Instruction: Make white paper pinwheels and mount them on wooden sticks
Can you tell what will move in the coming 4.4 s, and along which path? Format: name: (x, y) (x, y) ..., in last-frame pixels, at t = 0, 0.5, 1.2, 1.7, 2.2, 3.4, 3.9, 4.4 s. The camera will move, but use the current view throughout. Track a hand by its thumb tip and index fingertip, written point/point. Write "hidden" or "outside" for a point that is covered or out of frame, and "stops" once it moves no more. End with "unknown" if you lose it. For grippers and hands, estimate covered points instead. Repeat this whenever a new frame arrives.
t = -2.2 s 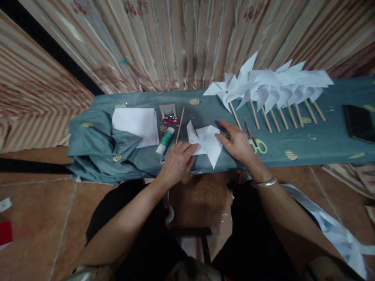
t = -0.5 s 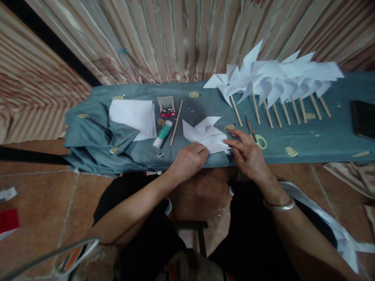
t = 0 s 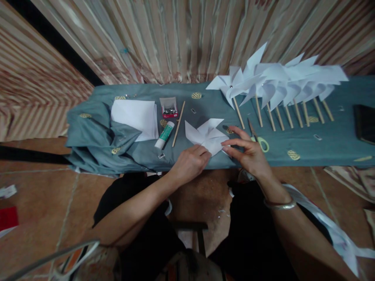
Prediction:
left hand: (209, 158)/(208, 158) (207, 159)/(206, 162) (196, 143)/(201, 134) (194, 144)/(205, 138) (194, 143)/(205, 139) (201, 148)/(205, 147) (203, 153)/(206, 154) (203, 149)/(207, 148)
right hand: (223, 148)/(221, 145) (215, 143)/(213, 145) (212, 142)/(212, 145) (211, 140)/(211, 144) (216, 141)/(213, 142) (215, 145)/(214, 145) (214, 151)/(214, 151) (214, 149)/(215, 151)

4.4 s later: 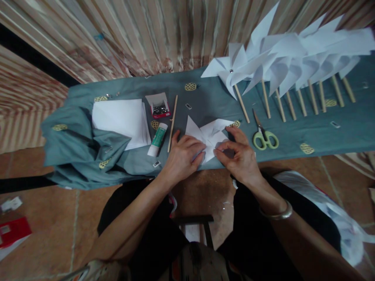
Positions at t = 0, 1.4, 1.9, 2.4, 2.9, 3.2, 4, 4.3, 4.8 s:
left hand: (203, 153)/(208, 150) (205, 152)/(210, 148) (205, 152)/(210, 148) (205, 152)/(210, 148) (204, 153)/(209, 149) (198, 147)/(202, 140) (187, 144)/(195, 143) (192, 143)/(197, 142) (198, 140)/(201, 137)
right hand: (215, 150)/(216, 152) (216, 150)/(217, 152) (216, 149)/(217, 152) (218, 151)/(210, 140) (216, 150)/(203, 140) (214, 152)/(202, 144) (215, 152)/(205, 143) stops

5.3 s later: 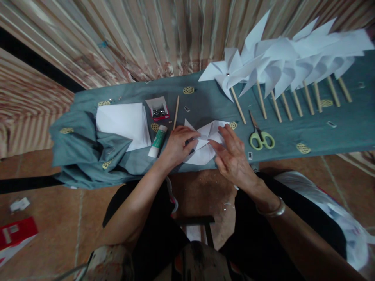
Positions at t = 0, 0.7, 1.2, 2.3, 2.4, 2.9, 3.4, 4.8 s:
white folded paper pinwheel: (207, 140) (206, 145) (211, 144) (214, 149) stops
left hand: (198, 140)/(202, 138) (199, 147)/(202, 145) (203, 148)/(206, 146) (211, 163)/(213, 161) (211, 163)/(214, 161) (209, 160)/(212, 150) (209, 160)/(212, 148) (208, 156)/(212, 155)
right hand: (219, 155)/(206, 142) (226, 157)/(217, 152) (224, 156)/(222, 153) (219, 163)/(216, 161) (219, 162)/(216, 162) (217, 155)/(217, 157) (215, 156)/(215, 157) (221, 156)/(213, 150)

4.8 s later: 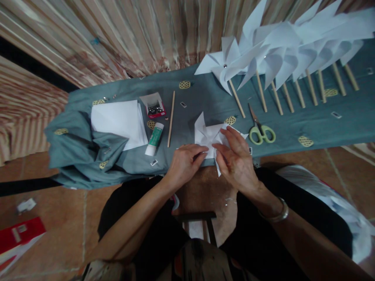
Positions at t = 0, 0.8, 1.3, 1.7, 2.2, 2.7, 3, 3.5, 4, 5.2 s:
left hand: (205, 153)/(210, 151) (206, 152)/(210, 151) (206, 153)/(210, 148) (203, 152)/(207, 148) (193, 142)/(197, 136) (195, 140)/(198, 126) (197, 139)/(196, 124) (199, 134)/(193, 124) (205, 140)/(211, 131) (214, 150)/(207, 142)
right hand: (219, 152)/(211, 147) (217, 153)/(208, 145) (215, 152)/(201, 143) (211, 150)/(202, 144) (214, 151)/(205, 148) (212, 157)/(205, 147) (211, 154)/(205, 146) (217, 151)/(208, 145) (228, 155)/(212, 145) (222, 164)/(209, 148)

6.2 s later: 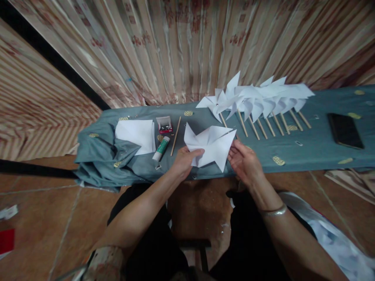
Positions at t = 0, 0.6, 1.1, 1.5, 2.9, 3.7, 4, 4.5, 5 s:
white folded paper pinwheel: (210, 146) (207, 149) (206, 151) (207, 152) (206, 149) (207, 149) (205, 148) (206, 154) (207, 157)
left hand: (207, 151)/(203, 147) (206, 152)/(203, 148) (207, 153)/(204, 150) (209, 155)/(204, 151) (204, 152)/(201, 148) (208, 153)/(204, 150) (203, 152)/(202, 149) (203, 158)/(203, 156) (205, 160)/(205, 159)
right hand: (232, 140)/(230, 142) (217, 150)/(219, 144) (211, 155)/(214, 147) (212, 152)/(215, 150) (213, 156)/(215, 146) (215, 157)/(214, 141) (224, 155)/(213, 145) (219, 167)/(213, 163) (212, 164)/(212, 167)

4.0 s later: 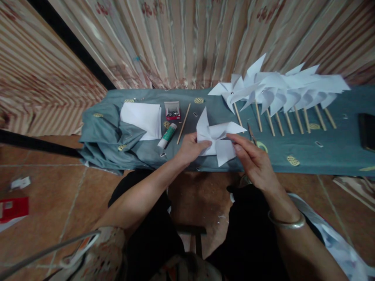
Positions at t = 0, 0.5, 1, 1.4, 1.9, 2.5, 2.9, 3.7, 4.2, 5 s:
white folded paper pinwheel: (216, 138) (215, 145) (216, 148) (215, 149) (214, 149) (215, 149) (216, 150) stops
left hand: (213, 143)/(211, 140) (211, 150)/(211, 147) (212, 152)/(213, 150) (211, 152)/(211, 149) (210, 153)/(211, 151) (212, 152)/(212, 149) (212, 154)/(213, 150) (215, 156)/(215, 153) stops
right hand: (236, 148)/(225, 136) (228, 160)/(222, 155) (221, 156)/(220, 159) (223, 156)/(221, 157) (222, 158)/(222, 159) (223, 157)/(225, 158) (222, 156)/(226, 159) (219, 156)/(228, 160) stops

